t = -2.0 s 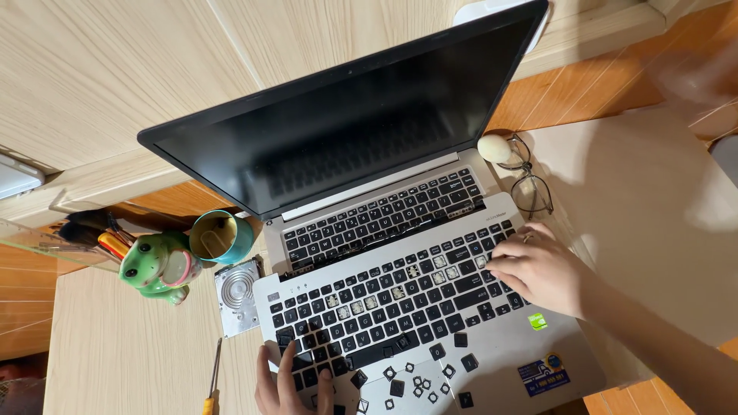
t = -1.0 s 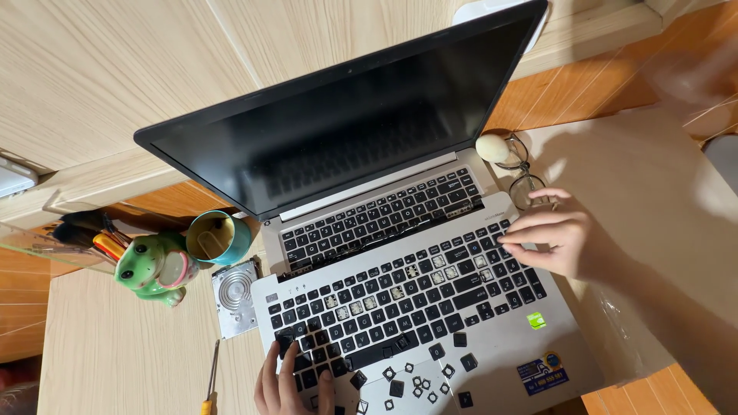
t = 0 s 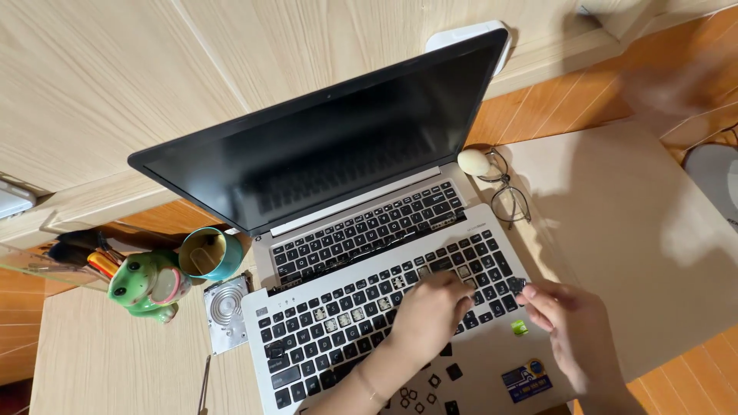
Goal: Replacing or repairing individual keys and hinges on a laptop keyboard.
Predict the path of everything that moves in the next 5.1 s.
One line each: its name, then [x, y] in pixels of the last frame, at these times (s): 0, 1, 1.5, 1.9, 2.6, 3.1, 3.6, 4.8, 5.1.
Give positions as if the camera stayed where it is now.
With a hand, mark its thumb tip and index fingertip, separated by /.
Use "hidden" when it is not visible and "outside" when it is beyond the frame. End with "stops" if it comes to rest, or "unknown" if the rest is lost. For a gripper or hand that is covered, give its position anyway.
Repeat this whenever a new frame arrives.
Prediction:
black keycap: [517, 285] [514, 310] [482, 317] [437, 340] [413, 351] [417, 379] [429, 396] [430, 383] [440, 382]
left hand: [464, 307]/[467, 304] [459, 288]/[459, 279] [448, 327]/[449, 324] [421, 348]/[392, 352] [404, 359]/[373, 352] [403, 394]/[395, 382] outside/[408, 396] [424, 397]/[418, 388] [423, 406]/[425, 376]
right hand: [530, 291]/[522, 288] [528, 317]/[525, 314] [496, 326]/[496, 323] [451, 348]/[450, 340] [429, 356]/[428, 344] [435, 376]/[426, 368] [443, 394]/[449, 397] [439, 387]/[444, 387] [446, 378]/[458, 390]

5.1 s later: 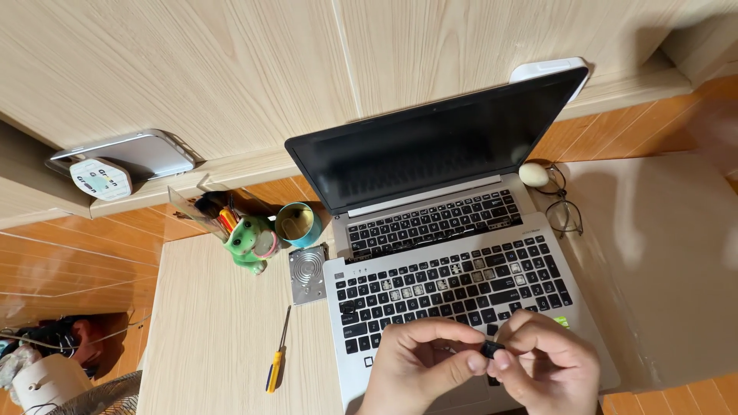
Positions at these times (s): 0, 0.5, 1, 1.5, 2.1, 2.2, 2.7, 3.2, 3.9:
black keycap: [490, 348] [523, 318] [508, 270] stops
left hand: [477, 359]/[481, 338] [460, 339]/[461, 325] [377, 338]/[384, 330] [381, 340]/[390, 331] stops
right hand: [493, 350]/[503, 360] [530, 325]/[527, 315] [514, 281]/[516, 272] [519, 292]/[511, 278] [524, 293]/[508, 274] [524, 290]/[508, 274] [522, 292]/[504, 277] [530, 276]/[506, 270] [538, 289]/[508, 270]

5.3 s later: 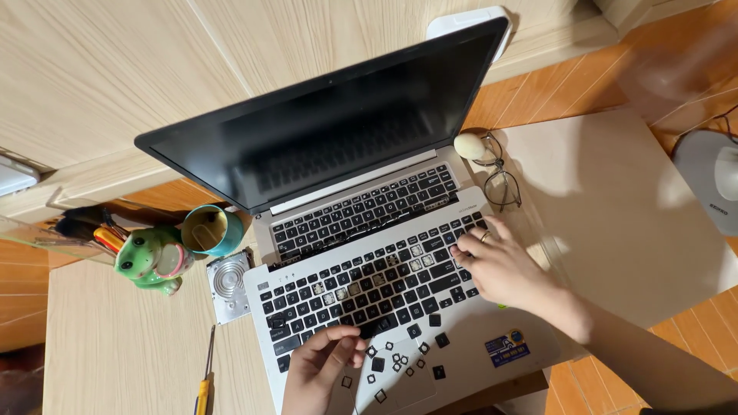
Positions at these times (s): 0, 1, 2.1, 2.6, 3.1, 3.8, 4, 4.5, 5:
left hand: [347, 342]/[358, 333] [347, 343]/[358, 333] [339, 349]/[350, 339] [342, 347]/[353, 337] [341, 349]/[351, 340] [337, 343]/[348, 335] [335, 342]/[346, 334] [323, 346]/[334, 336] [284, 353]/[278, 339]
right hand: [477, 268]/[454, 255] [479, 265]/[460, 255] [462, 253]/[456, 248] [460, 257]/[459, 253] [485, 262]/[463, 247] [488, 260]/[458, 252] [488, 262]/[457, 250] [506, 256]/[476, 234] [495, 287]/[489, 260]

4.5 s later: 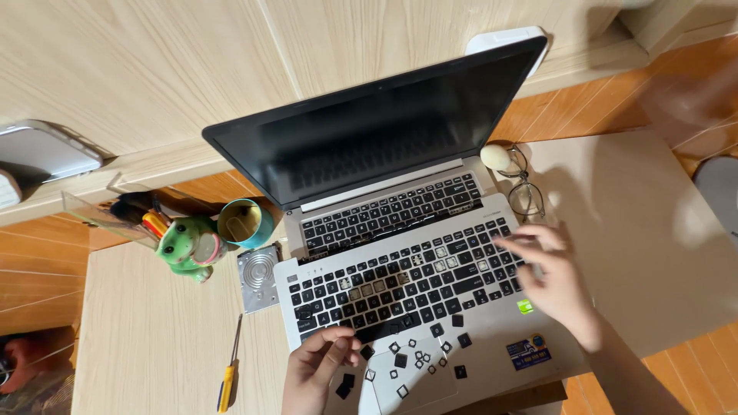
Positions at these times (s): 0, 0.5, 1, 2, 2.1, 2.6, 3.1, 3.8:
left hand: [341, 342]/[352, 333] [301, 346]/[297, 332] [321, 340]/[317, 327] [308, 347]/[307, 335] [314, 349]/[312, 337] [345, 368]/[345, 359] [396, 376]/[406, 355] [410, 359]/[405, 354]
right hand: [528, 265]/[500, 242] [516, 295]/[511, 268] [501, 304]/[494, 277] [502, 298]/[500, 268] [505, 307]/[501, 287] [471, 350]/[469, 333] [475, 337]/[475, 328] [471, 359]/[472, 351]

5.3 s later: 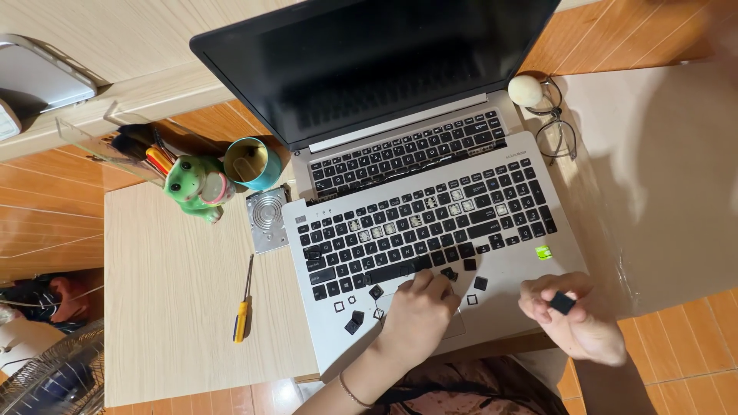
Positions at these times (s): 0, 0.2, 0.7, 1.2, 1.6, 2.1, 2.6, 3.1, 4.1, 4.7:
black keycap: [562, 303] [542, 303] [544, 306] [518, 326] [496, 344] [484, 335] [486, 340] [488, 338] [492, 344] [494, 349]
left hand: [438, 310]/[451, 298] [436, 307]/[446, 291] [435, 305]/[442, 293] [468, 347]/[465, 338] [485, 355]/[481, 340] [469, 339]/[466, 331] [474, 349]/[469, 339] [476, 346]/[470, 334] [494, 360]/[481, 347] [475, 357]/[486, 357]
right hand: [585, 318]/[549, 297] [562, 318]/[530, 295] [567, 312]/[528, 296] [539, 332]/[499, 322] [521, 335]/[481, 337] [493, 335]/[481, 338] [500, 338]/[491, 335] [499, 334]/[493, 333] [516, 333]/[481, 319] [522, 340]/[486, 319]

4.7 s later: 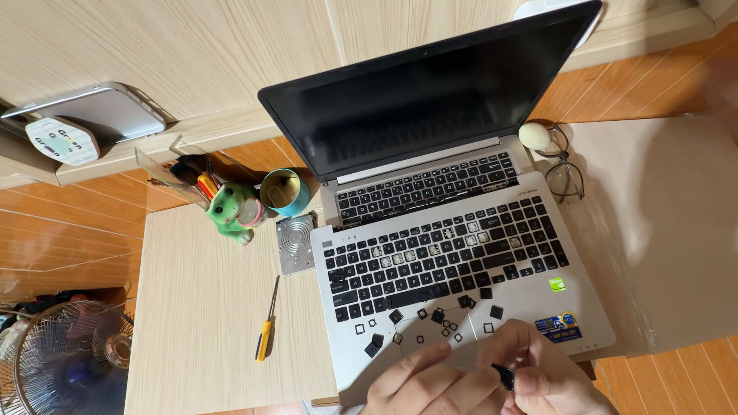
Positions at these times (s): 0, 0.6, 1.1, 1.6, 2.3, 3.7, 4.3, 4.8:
black keycap: [504, 376] [497, 362] [492, 345] [501, 340] [498, 360] [499, 357] [505, 361] [507, 364]
left hand: [486, 384]/[496, 385] [482, 381]/[487, 369] [471, 373]/[470, 352] [490, 349]/[490, 345] [488, 359]/[482, 362] [482, 354]/[481, 352] [488, 363]/[493, 358] [494, 361]/[497, 365]
right hand: [531, 373]/[496, 352] [513, 367]/[511, 352] [512, 355]/[505, 341] [510, 355]/[512, 340] [507, 376]/[494, 343] [517, 385]/[504, 328] [513, 382]/[509, 344] [508, 384]/[508, 347]

